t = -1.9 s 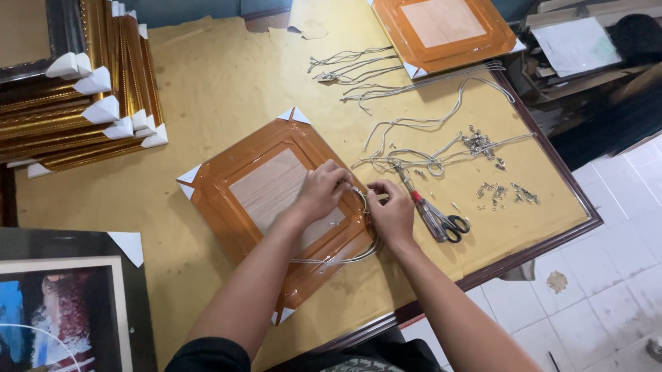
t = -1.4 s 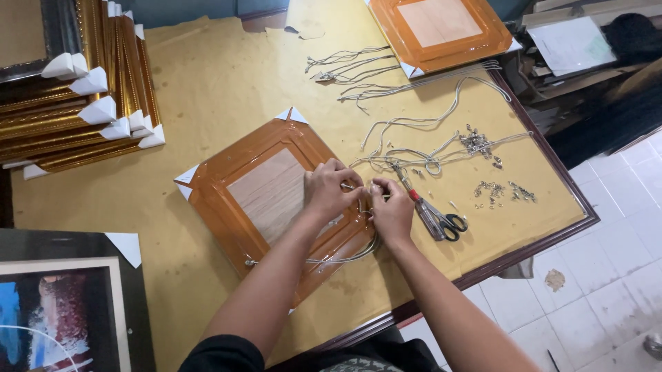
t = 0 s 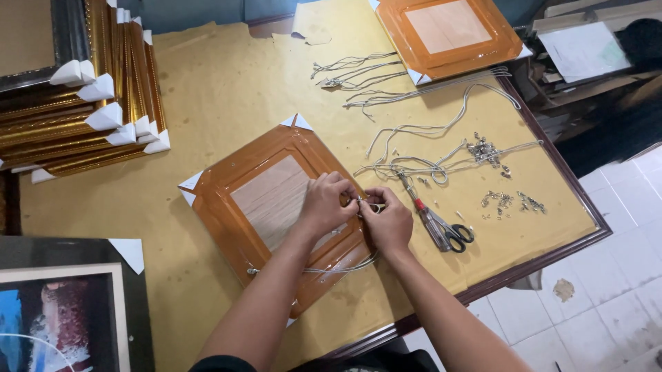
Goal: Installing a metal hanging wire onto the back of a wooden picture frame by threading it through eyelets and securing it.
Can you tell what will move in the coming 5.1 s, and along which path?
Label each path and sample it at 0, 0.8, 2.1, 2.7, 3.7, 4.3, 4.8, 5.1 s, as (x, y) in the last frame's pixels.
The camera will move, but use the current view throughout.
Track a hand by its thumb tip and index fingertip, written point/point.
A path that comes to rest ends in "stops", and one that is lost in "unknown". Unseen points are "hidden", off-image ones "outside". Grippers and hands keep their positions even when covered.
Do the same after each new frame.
orange-taped wooden picture frame: (288, 212) (288, 212) (288, 212) (288, 212) (291, 211) (296, 212) (300, 207) (302, 208)
silver hanging wire: (366, 261) (365, 262) (365, 263) (359, 266) (326, 226) (338, 231) stops
left hand: (357, 203)/(353, 199) (357, 197)/(358, 196) (352, 193)/(350, 192) (345, 194)/(347, 193) (369, 260)/(330, 212) (374, 264)/(335, 226) (347, 248)/(336, 225) (345, 249)/(327, 223)
right hand: (362, 205)/(366, 193) (363, 205)/(368, 192) (362, 206)/(366, 193) (356, 206)/(356, 191) (378, 199)/(373, 198) (398, 203)/(388, 204) (401, 209)/(391, 205) (392, 222)/(384, 199)

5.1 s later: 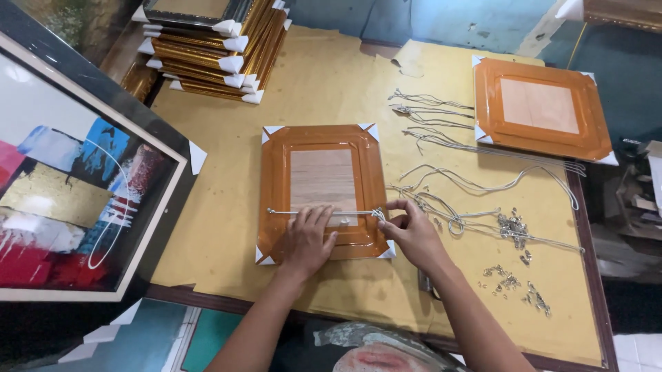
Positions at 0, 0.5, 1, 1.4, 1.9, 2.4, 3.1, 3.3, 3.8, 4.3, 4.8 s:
orange-taped wooden picture frame: (323, 188) (322, 187) (322, 186) (322, 187) (322, 188) (321, 188) (325, 190) (326, 190) (336, 194) (338, 190) (340, 191)
silver hanging wire: (335, 214) (322, 219) (321, 219) (321, 219) (323, 220) (326, 220) (335, 220) (336, 218) (350, 214) (356, 210) (364, 223)
left hand: (336, 235)/(334, 208) (351, 235)/(348, 228) (346, 230)/(346, 226) (346, 228)/(346, 225) (348, 226)/(348, 222) (348, 227)/(349, 221) (351, 224)/(353, 222) (352, 228)/(353, 206) (359, 235)/(350, 203) (363, 227)/(351, 205) (355, 220)/(344, 223)
right hand: (379, 227)/(385, 208) (362, 227)/(357, 218) (363, 233)/(348, 224) (358, 229)/(345, 222) (362, 225)/(354, 225) (359, 229)/(357, 213) (385, 230)/(384, 237) (386, 223)/(387, 236) (405, 219)/(404, 222) (422, 217)/(425, 220) (449, 220)/(452, 219)

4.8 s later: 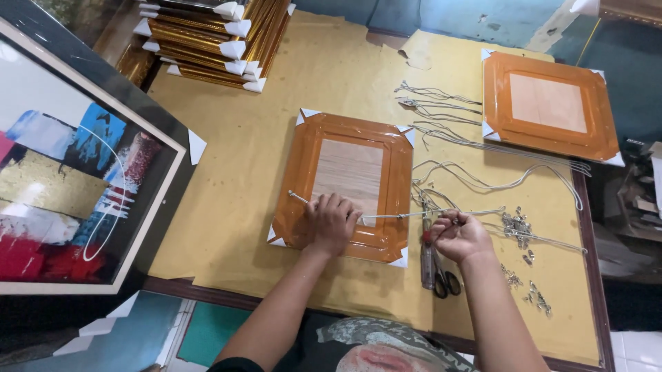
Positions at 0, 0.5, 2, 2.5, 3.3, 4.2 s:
orange-taped wooden picture frame: (345, 183) (346, 185) (358, 181) stops
silver hanging wire: (369, 216) (370, 219) (356, 210) (356, 214) stops
left hand: (360, 213)/(349, 216) (360, 218)/(352, 217) (369, 213)/(373, 211) (369, 219)/(374, 216) (371, 222)/(370, 216) (366, 225)/(367, 212)
right hand: (455, 215)/(459, 214) (455, 207)/(454, 208) (382, 217)/(380, 212) (379, 220)/(377, 217) (382, 227)/(373, 223) (377, 230)/(377, 214)

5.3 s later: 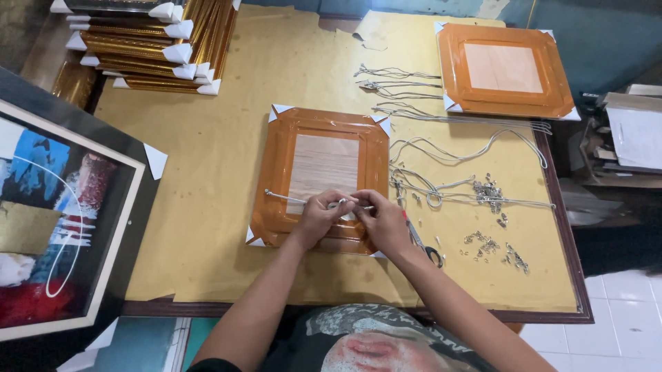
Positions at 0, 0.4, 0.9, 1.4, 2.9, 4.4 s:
silver hanging wire: (328, 205) (325, 211) (324, 212) (319, 197) (324, 205) (330, 224)
left hand: (358, 204)/(358, 201) (337, 224)/(342, 200) (335, 212)/(335, 207) (348, 209)/(340, 202) (343, 209)/(340, 189) (339, 262)/(328, 225)
right hand: (354, 208)/(352, 195) (352, 213)/(354, 204) (349, 216)/(344, 214) (350, 204)/(346, 201) (353, 215)/(358, 182) (380, 215)/(377, 218)

